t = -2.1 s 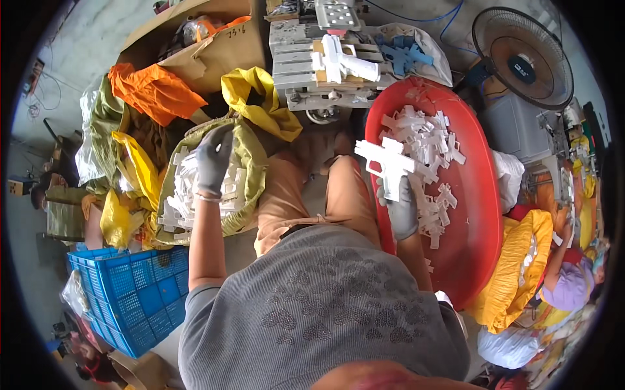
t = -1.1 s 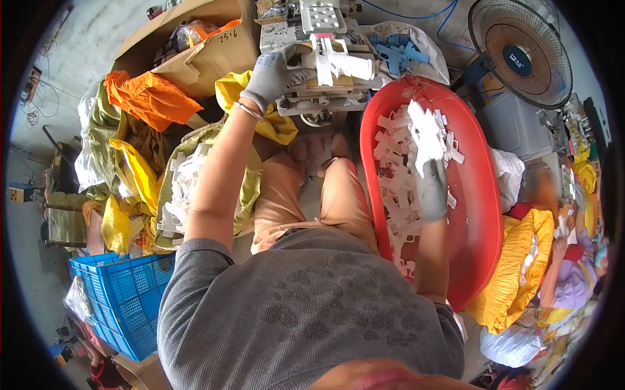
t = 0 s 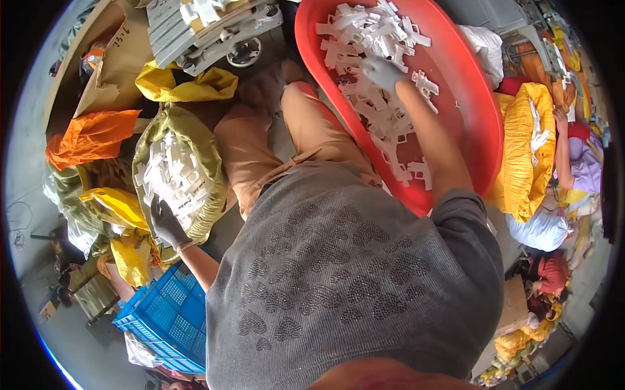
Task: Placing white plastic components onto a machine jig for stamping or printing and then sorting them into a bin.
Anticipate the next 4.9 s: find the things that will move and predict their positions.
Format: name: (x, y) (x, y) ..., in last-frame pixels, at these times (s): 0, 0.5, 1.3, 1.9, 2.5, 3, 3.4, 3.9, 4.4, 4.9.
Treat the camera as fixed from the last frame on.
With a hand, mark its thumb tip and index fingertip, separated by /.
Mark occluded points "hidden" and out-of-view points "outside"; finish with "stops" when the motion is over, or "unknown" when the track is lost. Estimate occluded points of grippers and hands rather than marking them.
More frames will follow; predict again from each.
white plastic toy gun shell: (207, 8) (207, 8) (207, 8) outside (143, 125) hidden hidden hidden hidden hidden
white plastic toy gun shell: hidden hidden (380, 55) outside outside stops
left hand: (162, 200)/(154, 197) (186, 171)/(183, 164) (167, 69)/(161, 58) (189, 24)/(173, 13) (160, 139)/(135, 133) (163, 212)/(154, 209) (216, 172)/(208, 163) (227, 171)/(222, 163) (195, 154)/(188, 144) (192, 35)/(180, 18)
right hand: (364, 65)/(365, 59) (369, 83)/(380, 83) (382, 74)/(381, 61) (371, 19)/(366, 3) outside (373, 79)/(373, 72) (383, 106)/(383, 90) (392, 100)/(393, 95) (382, 102)/(382, 93) (395, 93)/(395, 81)

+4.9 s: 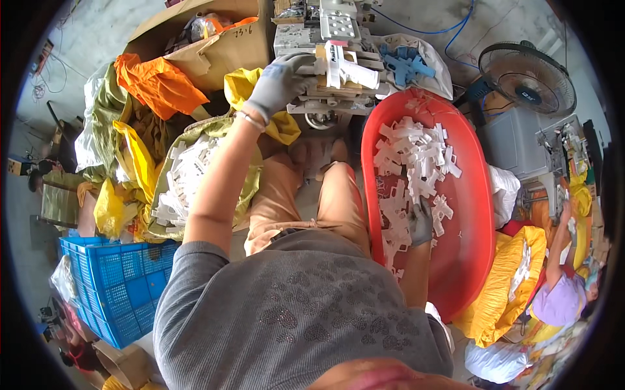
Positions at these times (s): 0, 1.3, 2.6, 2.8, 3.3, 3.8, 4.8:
white plastic toy gun shell: (419, 183) (346, 71) (346, 71) (346, 71) (346, 71) (256, 75) hidden
white plastic toy gun shell: hidden hidden hidden hidden (415, 194) (383, 83) (312, 58)
left hand: (312, 80)/(311, 60) (222, 171)/(224, 164) (263, 179)/(266, 170) (261, 159)/(263, 149) (318, 75)/(315, 58) (235, 100)/(227, 86) (230, 166)/(232, 160)
right hand: (416, 205)/(420, 196) (422, 159)/(422, 155) (400, 230)/(412, 217) (397, 222)/(407, 212) (417, 209)/(420, 203) (409, 107)/(407, 93) (394, 220)/(396, 209)

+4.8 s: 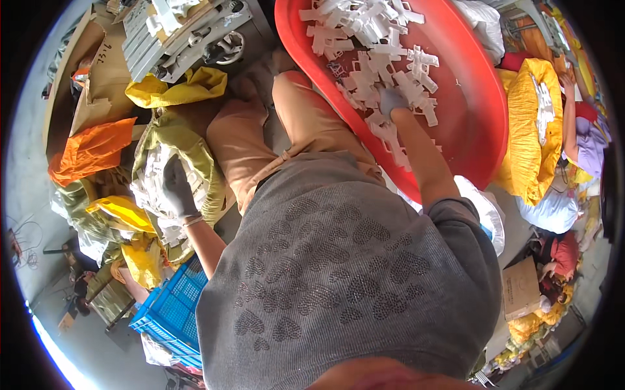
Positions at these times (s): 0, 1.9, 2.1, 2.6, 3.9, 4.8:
white plastic toy gun shell: (172, 12) (147, 85) hidden hidden hidden hidden
white plastic toy gun shell: hidden outside (165, 4) (173, 9) (173, 9) (159, 4)
left hand: (176, 161)/(176, 154) (135, 124)/(120, 122) (143, 215)/(139, 213) (159, 169)/(157, 163) (183, 148)/(181, 140) (153, 29)/(142, 22)
right hand: (378, 98)/(374, 84) outside outside (336, 15)/(334, 11) (382, 86)/(380, 73) outside

